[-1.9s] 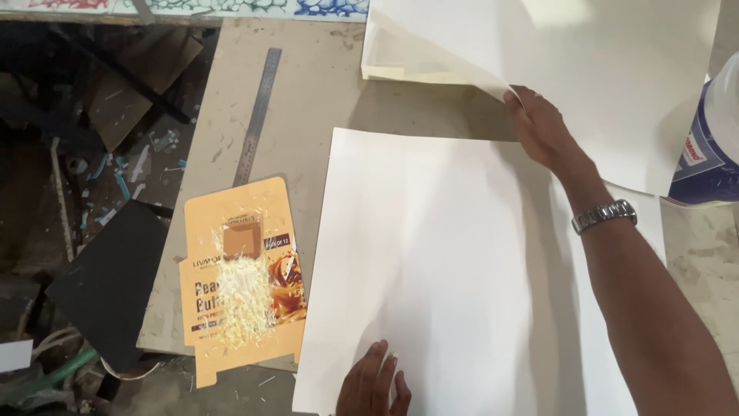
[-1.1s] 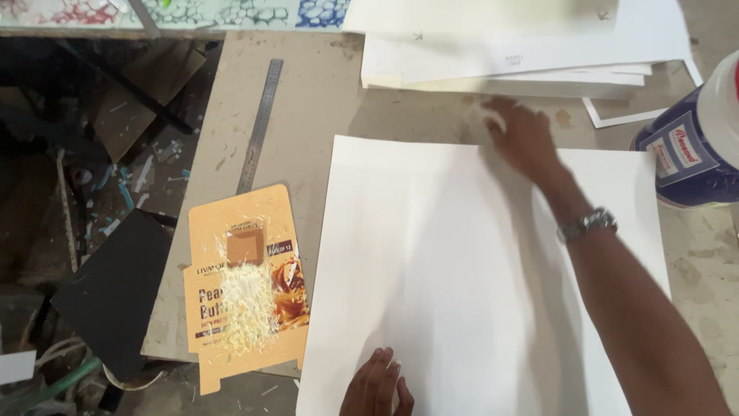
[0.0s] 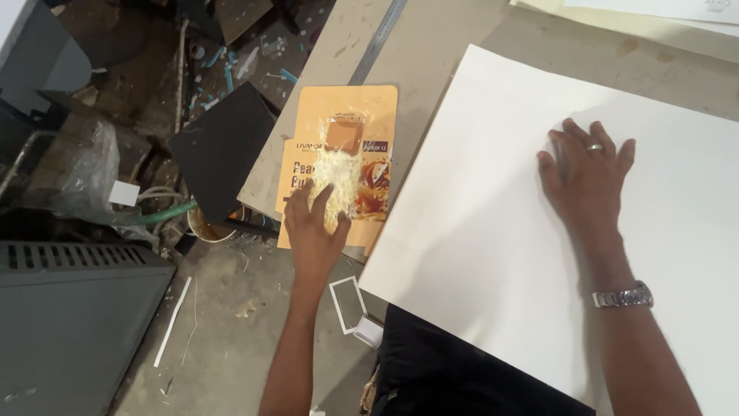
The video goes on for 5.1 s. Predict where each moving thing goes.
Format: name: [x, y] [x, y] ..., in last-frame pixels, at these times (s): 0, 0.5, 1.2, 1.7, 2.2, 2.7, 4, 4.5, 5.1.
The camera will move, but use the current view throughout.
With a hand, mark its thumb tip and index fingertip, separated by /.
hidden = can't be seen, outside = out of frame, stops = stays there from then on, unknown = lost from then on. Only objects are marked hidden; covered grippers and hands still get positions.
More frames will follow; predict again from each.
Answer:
left hand: [341, 214]/[326, 187] [345, 197]/[337, 165] [344, 193]/[343, 169] [343, 223]/[342, 208] [352, 250]/[353, 241] [348, 199]/[362, 171] [457, 72]/[466, 66] [458, 66]/[470, 59] [460, 65]/[475, 58]

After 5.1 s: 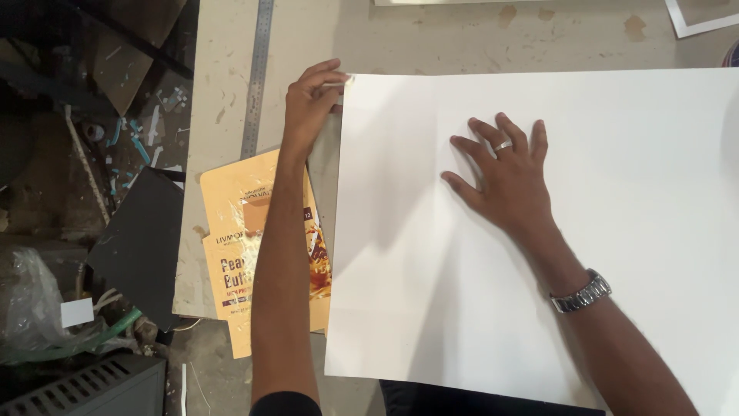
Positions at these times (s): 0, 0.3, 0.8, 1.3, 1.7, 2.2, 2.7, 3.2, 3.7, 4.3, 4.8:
left hand: [337, 92]/[349, 78] [334, 124]/[347, 115] [331, 202]/[343, 199] [331, 318]/[339, 316] [321, 356]/[329, 349] [311, 354]/[333, 356] [318, 166]/[331, 132] [331, 96]/[353, 73] [324, 177]/[347, 175] [327, 368]/[333, 362] [316, 341]/[337, 324]
right hand: [447, 179]/[457, 143] [448, 176]/[459, 141] [450, 173]/[460, 138] [460, 168]/[469, 141] [461, 169]/[468, 141] [468, 168]/[474, 141] [458, 161]/[468, 131] [457, 163]/[465, 132] [458, 161]/[468, 135] [459, 167]/[466, 136] [467, 167]/[472, 139]

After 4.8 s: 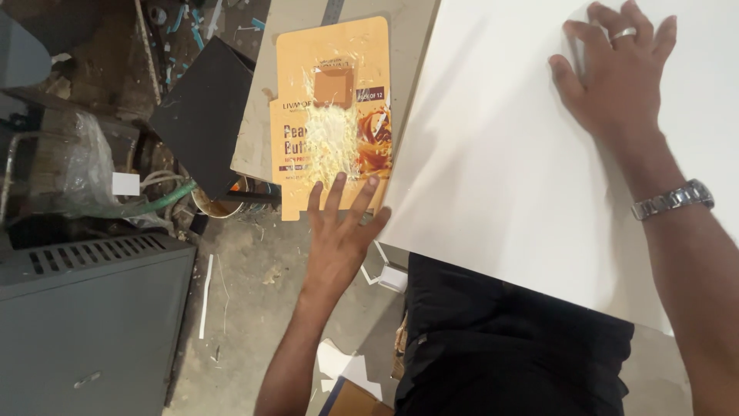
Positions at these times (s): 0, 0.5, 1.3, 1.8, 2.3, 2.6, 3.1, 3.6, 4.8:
large white printed paper sheet: [606, 127] [606, 127] [606, 127] [644, 151] [681, 83] [708, 77] outside outside outside
left hand: [357, 225]/[383, 211] [358, 271]/[364, 254] [451, 269]/[454, 202] [452, 312]/[444, 301] [467, 252]/[424, 215] [477, 242]/[429, 191] [482, 229]/[456, 188] [487, 237]/[463, 200] [489, 247]/[460, 208]
right hand: [561, 64]/[575, 33] [574, 70]/[580, 51] [486, 295]/[499, 214] [556, 206]/[549, 158] [606, 117]/[600, 86] [609, 103]/[624, 77] outside outside outside

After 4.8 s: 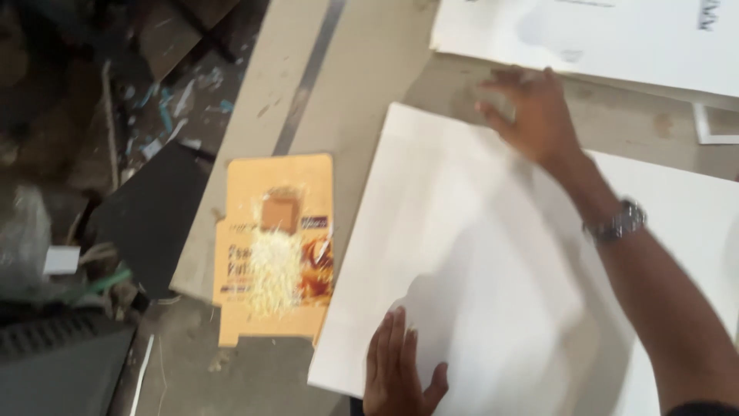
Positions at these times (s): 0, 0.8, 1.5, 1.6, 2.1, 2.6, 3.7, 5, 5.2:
large white printed paper sheet: [537, 295] [537, 295] [537, 295] [537, 295] [537, 295] [537, 295] [537, 295] [543, 264] [526, 263]
left hand: [439, 362]/[410, 327] [287, 214]/[255, 174] [290, 250]/[276, 232] [294, 251]/[278, 231] [304, 268]/[299, 252] [293, 294]/[305, 274] [394, 113]/[410, 93] [416, 73]/[392, 38] [401, 147]/[359, 94]
right hand: [480, 110]/[482, 89] [411, 230]/[418, 197] [414, 228]/[422, 197] [414, 227]/[421, 197] [417, 228]/[424, 197] [419, 219]/[440, 189] [431, 211]/[459, 177] [661, 180]/[707, 162] [658, 181]/[709, 164]

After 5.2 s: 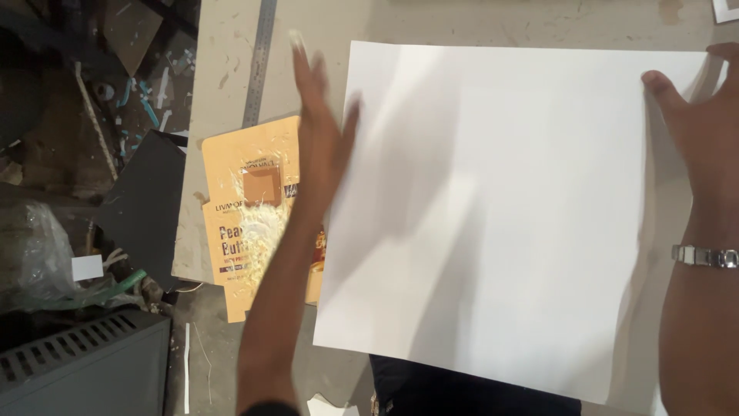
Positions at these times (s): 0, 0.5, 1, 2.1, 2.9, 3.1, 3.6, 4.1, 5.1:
large white printed paper sheet: [525, 208] [536, 212] [540, 212] [543, 227] [531, 211] stops
left hand: [361, 107]/[300, 55] [367, 361]/[338, 285] [370, 359]/[341, 283] [361, 358]/[345, 279] [337, 277]/[297, 208] [332, 140]/[320, 101] [358, 79]/[361, 55] [359, 82]/[363, 60] [352, 69]/[364, 53]
right hand: [658, 94]/[717, 63] [652, 84]/[717, 54] [655, 73]/[721, 52] [651, 102]/[657, 70] [459, 129]/[493, 85] [460, 131]/[495, 88] [462, 131]/[499, 90] [464, 128]/[503, 91] [465, 129]/[505, 92]

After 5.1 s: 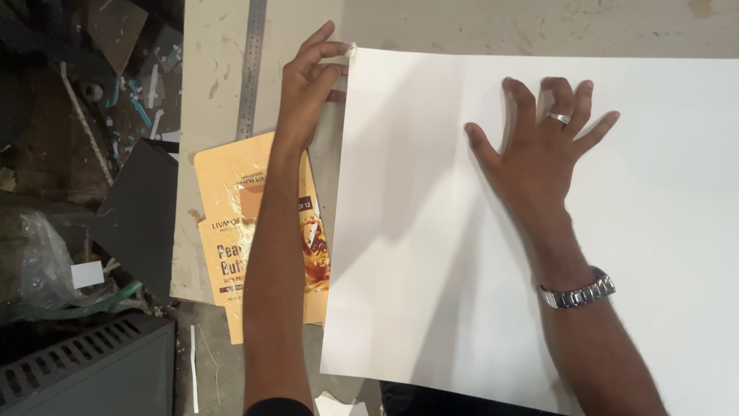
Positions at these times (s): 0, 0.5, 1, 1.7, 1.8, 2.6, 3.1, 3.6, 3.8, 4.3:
left hand: [337, 72]/[348, 51] [341, 90]/[352, 78] [337, 161]/[349, 155] [338, 289]/[345, 287] [341, 312]/[345, 311] [314, 296]/[319, 281] [355, 69]/[358, 47] [347, 50]/[359, 42] [350, 56]/[357, 39] [344, 83]/[351, 55]
right hand: [468, 134]/[511, 91] [469, 130]/[514, 89] [477, 132]/[519, 90] [490, 137]/[535, 73] [493, 135]/[537, 71] unknown

